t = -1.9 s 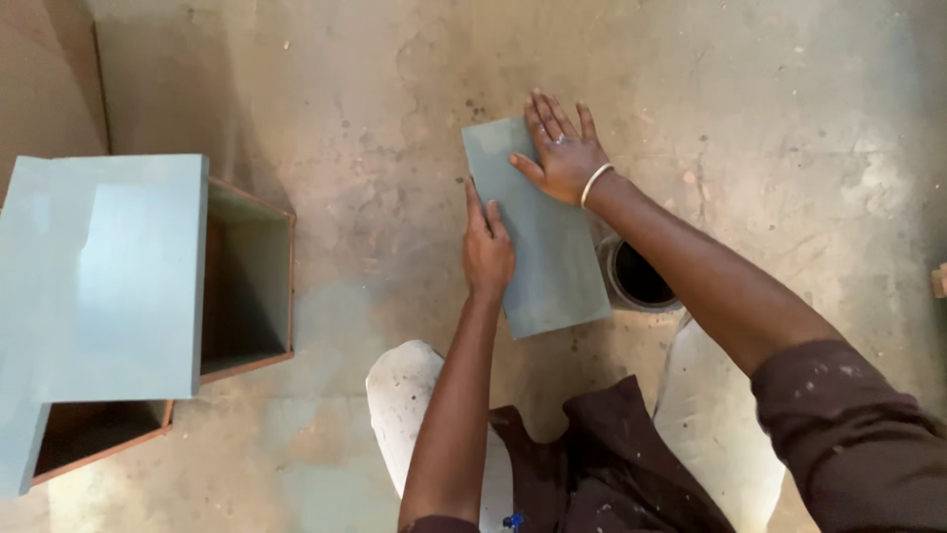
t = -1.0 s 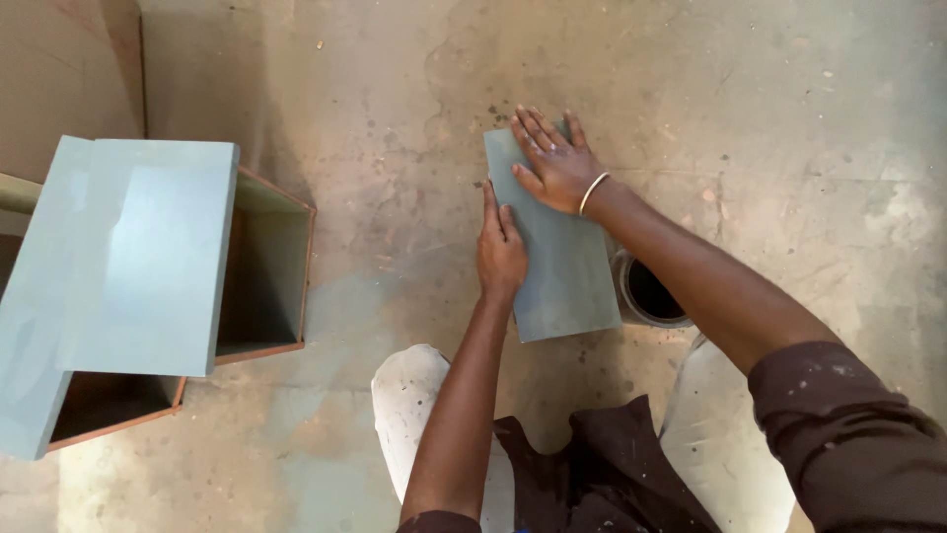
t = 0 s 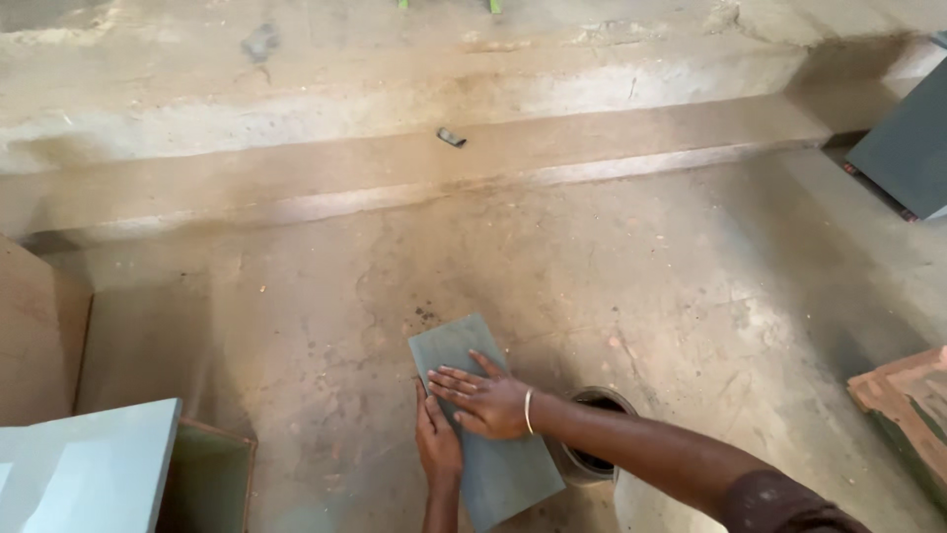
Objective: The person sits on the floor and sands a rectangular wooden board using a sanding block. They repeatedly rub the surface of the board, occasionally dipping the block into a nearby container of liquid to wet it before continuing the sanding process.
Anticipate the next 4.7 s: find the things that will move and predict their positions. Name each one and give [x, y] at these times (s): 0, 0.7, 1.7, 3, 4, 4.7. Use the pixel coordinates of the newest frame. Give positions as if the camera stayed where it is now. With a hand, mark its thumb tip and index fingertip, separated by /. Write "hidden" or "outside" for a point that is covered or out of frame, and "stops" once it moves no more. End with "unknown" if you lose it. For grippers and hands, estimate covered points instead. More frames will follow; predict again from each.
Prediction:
narrow wooden drawer with grey-blue front: [487, 425] [486, 405] [490, 399] stops
left hand: [429, 399]/[418, 380] [427, 382]/[428, 367] stops
right hand: [449, 407]/[426, 377] [447, 392]/[421, 362] [454, 350]/[446, 309] [461, 344]/[460, 307] [439, 345]/[435, 307] [440, 352]/[436, 316]

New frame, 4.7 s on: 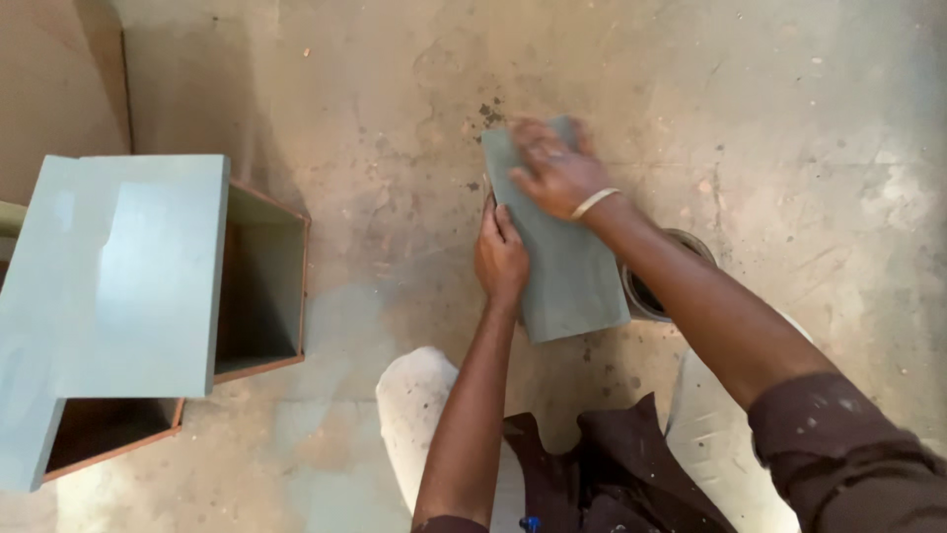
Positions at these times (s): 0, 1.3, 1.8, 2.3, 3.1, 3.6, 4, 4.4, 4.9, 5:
narrow wooden drawer with grey-blue front: [556, 232] [545, 219] [543, 217] [543, 217] [536, 220] [540, 218] [534, 219] [530, 210] [536, 215] [540, 216]
dark sanding block: hidden hidden hidden [542, 318] hidden hidden hidden hidden [521, 318] [543, 309]
right hand: [513, 175]/[513, 131] [546, 325]/[531, 254] [536, 336]/[529, 264] [566, 391]/[533, 322] [594, 348]/[554, 316] [606, 339]/[579, 295] [591, 351]/[574, 305] [581, 366]/[566, 321] [544, 375]/[535, 321] [538, 367]/[536, 301]

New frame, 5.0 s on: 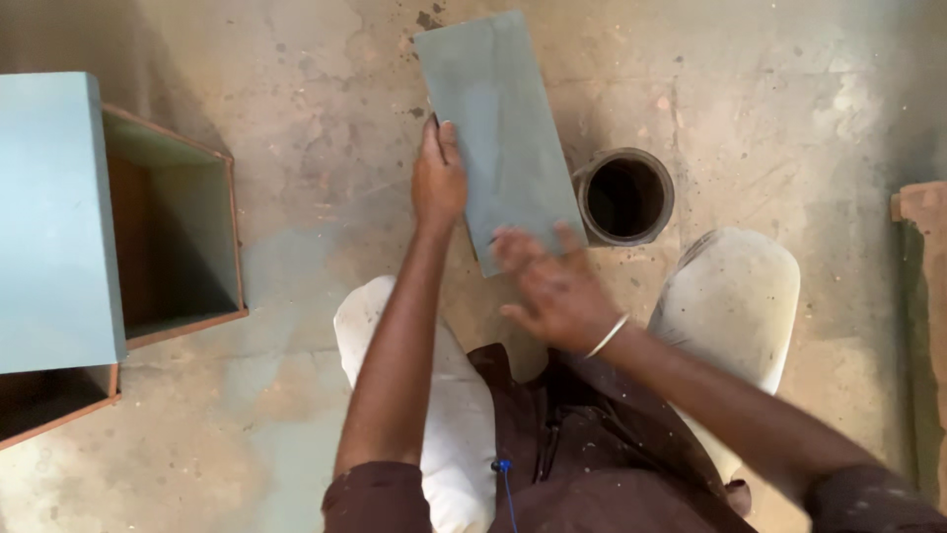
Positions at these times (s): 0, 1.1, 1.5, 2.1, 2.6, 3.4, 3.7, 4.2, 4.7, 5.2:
narrow wooden drawer with grey-blue front: [499, 141] [507, 150] [493, 151] [505, 149] [497, 151] [488, 154] [498, 155] stops
left hand: [445, 127]/[437, 116] [444, 126]/[473, 114] [431, 130]/[477, 116] [436, 133]/[483, 118] [440, 127]/[481, 117] [437, 127]/[461, 117] [442, 132]/[468, 124] [446, 134]/[469, 125] [448, 133]/[434, 107] [446, 133]/[446, 109]
right hand: [501, 303]/[497, 234] [469, 192]/[450, 109] [494, 305]/[464, 221] [455, 173]/[440, 92] [472, 176]/[462, 94] [517, 311]/[516, 208] [476, 119]/[484, 28] [473, 125]/[498, 29] [475, 143]/[491, 54] [448, 117]/[453, 43]

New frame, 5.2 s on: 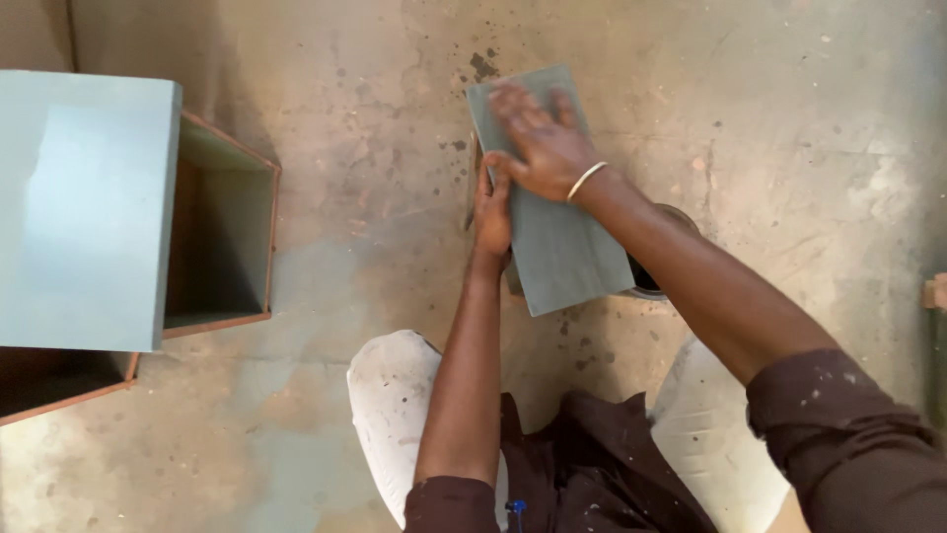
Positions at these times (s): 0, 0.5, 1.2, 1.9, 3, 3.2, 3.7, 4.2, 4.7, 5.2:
narrow wooden drawer with grey-blue front: [549, 192] [550, 193] [553, 195] [552, 185] [548, 185] [550, 192] [548, 191] [541, 201] [542, 170] [540, 166]
left hand: [501, 167]/[500, 147] [507, 166]/[505, 148] [509, 165]/[500, 145] [494, 155]/[495, 143] [505, 159]/[531, 153] [514, 166]/[526, 155] [510, 161]/[521, 149] [498, 172]/[476, 144] [552, 252]/[525, 210] [552, 259]/[504, 220]
right hand: [506, 154]/[517, 90] [501, 148]/[503, 85] [500, 147]/[502, 84] [497, 170]/[494, 108] [523, 353]/[530, 271] [603, 322]/[612, 267] [571, 343]/[565, 293] [533, 315]/[551, 248] [574, 217]/[542, 184] [523, 143]/[524, 103]

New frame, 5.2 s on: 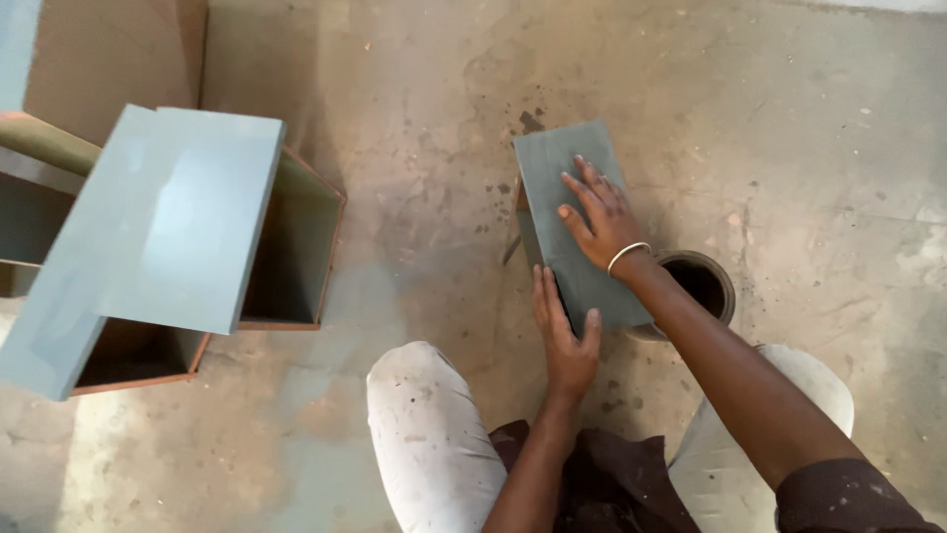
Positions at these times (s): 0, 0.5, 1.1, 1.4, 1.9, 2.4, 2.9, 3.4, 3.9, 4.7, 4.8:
narrow wooden drawer with grey-blue front: [582, 230] [551, 207] [561, 203] [567, 203] [548, 212] [551, 209] [555, 207] [555, 208] [556, 217] [549, 100] [548, 85]
left hand: [589, 315]/[545, 276] [577, 244]/[544, 199] [604, 322]/[566, 278] [571, 194]/[531, 163] [547, 318]/[517, 263] [531, 223]/[497, 200] [532, 235]/[504, 207] [526, 230]/[507, 204] [516, 227]/[523, 220] [557, 144]/[555, 142] [553, 118]/[550, 118]
right hand: [566, 209]/[569, 175] [582, 212]/[573, 174] [581, 209]/[577, 169] [583, 210]/[571, 170] [558, 238]/[551, 205] [584, 300]/[593, 250] [549, 187]/[567, 128] [534, 200]/[545, 134] [530, 229]/[534, 166] [656, 331]/[645, 326] [648, 332]/[641, 329]

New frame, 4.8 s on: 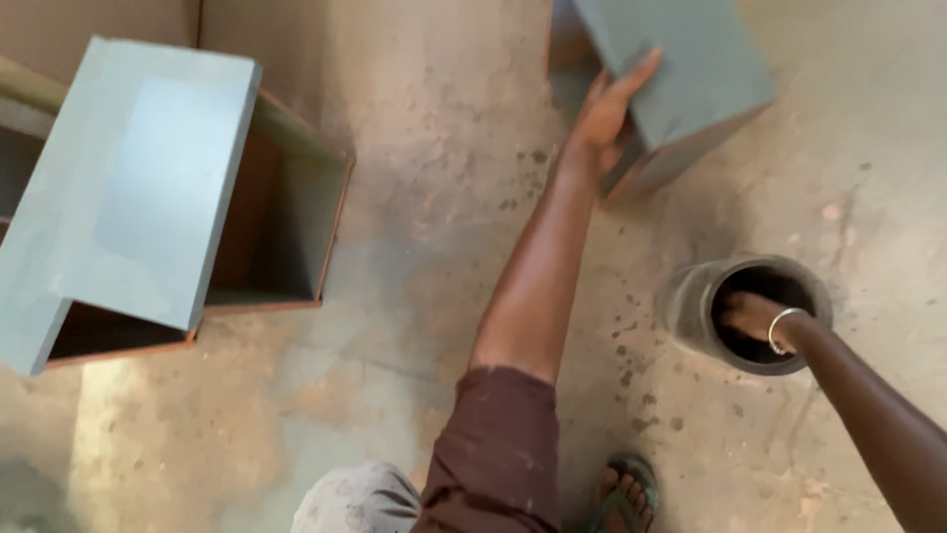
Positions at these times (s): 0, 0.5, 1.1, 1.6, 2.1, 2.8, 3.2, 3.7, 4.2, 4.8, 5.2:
narrow wooden drawer with grey-blue front: [658, 67] [762, 4] stops
wide wooden drawer with grey-blue front: [185, 185] [168, 164] [299, 229] [580, 297] [603, 269] [632, 254] [634, 236] [639, 237] [636, 239] [633, 235] [621, 247]
dark sanding block: hidden hidden hidden hidden [819, 267] [607, 242] [580, 262] [580, 176] [577, 143] [570, 216] [565, 156]
left hand: [650, 60]/[645, 52] [245, 173]/[261, 159] [346, 261]/[355, 223] [680, 335]/[668, 314] [805, 488]/[825, 443] [538, 232]/[544, 203] [531, 219]/[539, 185] [526, 220]/[539, 189] [511, 224]/[525, 186] [546, 222]/[539, 184] [574, 231]/[536, 184]
right hand: [720, 319]/[711, 312] [694, 313]/[686, 310] [699, 319]/[701, 318] [767, 295]/[748, 289] [847, 287]/[816, 241] [589, 301]/[589, 224] [589, 308]/[564, 253] [586, 241]/[561, 187] [578, 231]/[559, 177] [575, 267]/[561, 215] [561, 207]/[550, 146]

